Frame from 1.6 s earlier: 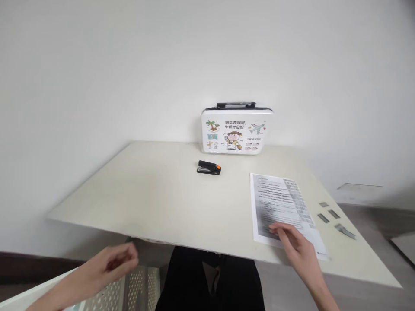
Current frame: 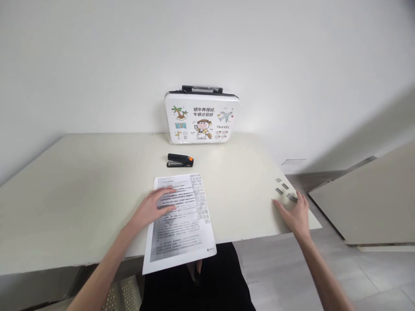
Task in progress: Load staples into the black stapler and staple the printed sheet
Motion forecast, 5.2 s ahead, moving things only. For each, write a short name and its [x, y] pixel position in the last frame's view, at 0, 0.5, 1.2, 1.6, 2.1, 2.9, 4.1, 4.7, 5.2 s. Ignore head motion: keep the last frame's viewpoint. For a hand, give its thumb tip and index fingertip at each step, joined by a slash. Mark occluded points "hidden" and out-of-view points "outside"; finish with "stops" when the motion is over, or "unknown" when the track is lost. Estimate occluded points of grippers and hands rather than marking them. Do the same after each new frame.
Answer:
printed paper sheet: [180, 219] [178, 216] [176, 215] [176, 215] [176, 215] [180, 211] stops
bunch of staple strips: [285, 189] [265, 172] [198, 161] [191, 162] [191, 165] [194, 165] stops
left hand: [176, 206]/[176, 192] [175, 206]/[176, 193] [176, 208]/[178, 195] [176, 209]/[177, 197] [175, 205]/[178, 195] [168, 202]/[167, 188] [153, 190]/[155, 194] [153, 192]/[155, 195] [156, 183]/[157, 184]
right hand: [275, 200]/[297, 191] [258, 173]/[264, 167] [198, 163]/[194, 160] [189, 165]/[184, 161] [194, 160]/[189, 158] [222, 174]/[220, 176] [231, 173]/[225, 173] [229, 178]/[224, 180] [227, 177]/[222, 179]

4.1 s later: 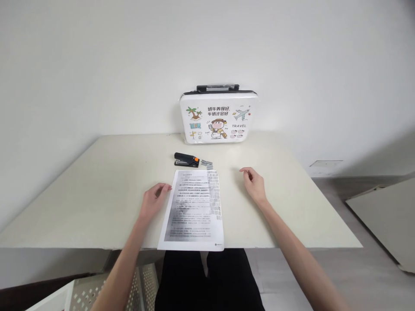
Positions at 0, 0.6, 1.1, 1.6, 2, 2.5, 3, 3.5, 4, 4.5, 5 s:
printed paper sheet: [193, 206] [193, 206] [193, 206] [193, 206] [193, 206] [193, 206] [181, 206] stops
black stapler: [187, 160] [187, 160] [187, 160] [188, 160] [211, 167] [242, 193] [237, 194] [238, 194] stops
left hand: [169, 186]/[171, 190] [169, 188]/[171, 191] [171, 180]/[172, 181] [184, 160]/[183, 156] [205, 169]/[204, 162] [240, 196]/[238, 189] [207, 215]/[203, 185] [205, 212]/[202, 187] [229, 200]/[228, 194] [221, 199]/[219, 195] [209, 188]/[209, 183]
right hand: [246, 173]/[240, 173] [244, 178]/[238, 180] [242, 177]/[237, 179] [243, 177]/[238, 179] [243, 172]/[240, 174] [250, 185]/[244, 190] [248, 185]/[238, 190] [256, 187]/[249, 183] [249, 192]/[247, 186] [241, 198]/[243, 190] [241, 198]/[243, 190]

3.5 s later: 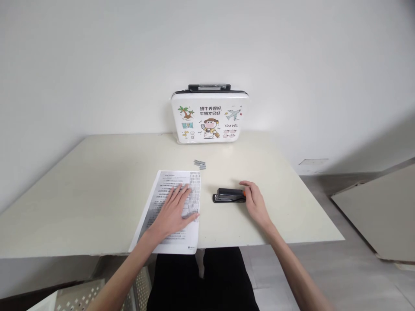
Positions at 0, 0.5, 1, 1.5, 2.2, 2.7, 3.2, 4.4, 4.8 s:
single staple strip: hidden hidden hidden hidden [208, 170] [198, 191] [194, 189] [212, 187] [212, 194]
left hand: [197, 214]/[194, 189] [221, 201]/[220, 195] [213, 200]/[211, 197] [201, 189]/[201, 184] [208, 171]/[207, 173] [202, 188]/[206, 194] [196, 185]/[206, 191] [211, 187]/[214, 186] [216, 196]/[217, 190]
right hand: [247, 187]/[241, 184] [240, 193]/[238, 186] [233, 199]/[235, 190] stops

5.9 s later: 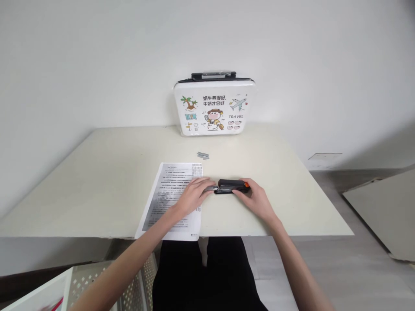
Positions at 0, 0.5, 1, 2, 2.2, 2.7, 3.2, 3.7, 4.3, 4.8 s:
printed paper sheet: [174, 199] [174, 199] [174, 199] [174, 199] [174, 199] [174, 199] [174, 199] [175, 198] [180, 201] [189, 202]
black stapler: [232, 187] [232, 186] [232, 186] [232, 186] [232, 187] [232, 186] [232, 187] [231, 187] [230, 194] [237, 204]
left hand: [213, 191]/[216, 185] [202, 193]/[214, 188] [200, 194]/[207, 185] [208, 189]/[209, 189] [214, 190]/[214, 189] [220, 190]/[218, 190] [221, 190]/[217, 188] [186, 230]/[190, 205] [192, 233]/[201, 214] [212, 247]/[216, 221]
right hand: [235, 190]/[237, 182] [235, 189]/[237, 183] [235, 189]/[237, 183] [235, 189]/[237, 183] [235, 189]/[237, 183] [235, 189]/[236, 183] [235, 189]/[236, 183] [235, 191]/[236, 184] [234, 198]/[235, 191] [238, 208]/[238, 200]

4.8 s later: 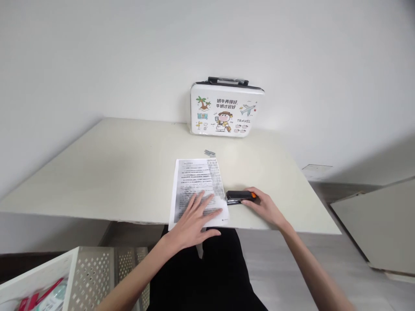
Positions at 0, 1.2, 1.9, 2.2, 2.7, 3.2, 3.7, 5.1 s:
black stapler: [242, 197] [231, 198] [231, 198] [229, 198] [247, 195] [232, 197] [251, 194] [254, 191]
left hand: [219, 233]/[223, 210] [232, 209]/[230, 184] [232, 208]/[229, 184] [232, 208]/[227, 185] [231, 207]/[225, 186] [225, 210]/[223, 187] [207, 203]/[208, 181] [179, 191]/[180, 179]
right hand: [244, 200]/[243, 194] [223, 182]/[219, 178] [221, 183]/[219, 180] [222, 184]/[219, 178] [221, 187]/[215, 176] [231, 194]/[226, 190] [252, 198]/[253, 191] [257, 194]/[259, 186]

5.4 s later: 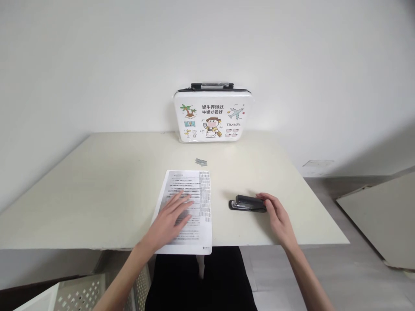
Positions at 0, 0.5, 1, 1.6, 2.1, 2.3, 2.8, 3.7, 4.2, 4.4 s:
black stapler: [248, 204] [249, 203] [249, 203] [233, 216] [231, 223] [238, 225] [227, 219] [185, 166] [180, 164] [178, 165]
left hand: [190, 216]/[195, 203] [223, 204]/[225, 192] [198, 195]/[200, 188] [199, 197]/[206, 197] [197, 201]/[197, 199] [192, 201]/[195, 202] [201, 226]/[210, 213] [164, 210]/[173, 217] [167, 211]/[176, 218] [169, 211]/[177, 219]
right hand: [268, 201]/[260, 196] [269, 200]/[261, 195] [268, 200]/[259, 197] [244, 220]/[236, 217] [242, 226]/[228, 230] [250, 230]/[238, 227] [232, 227]/[233, 218] [185, 169]/[190, 163] [180, 168]/[183, 162] [178, 168]/[181, 163]

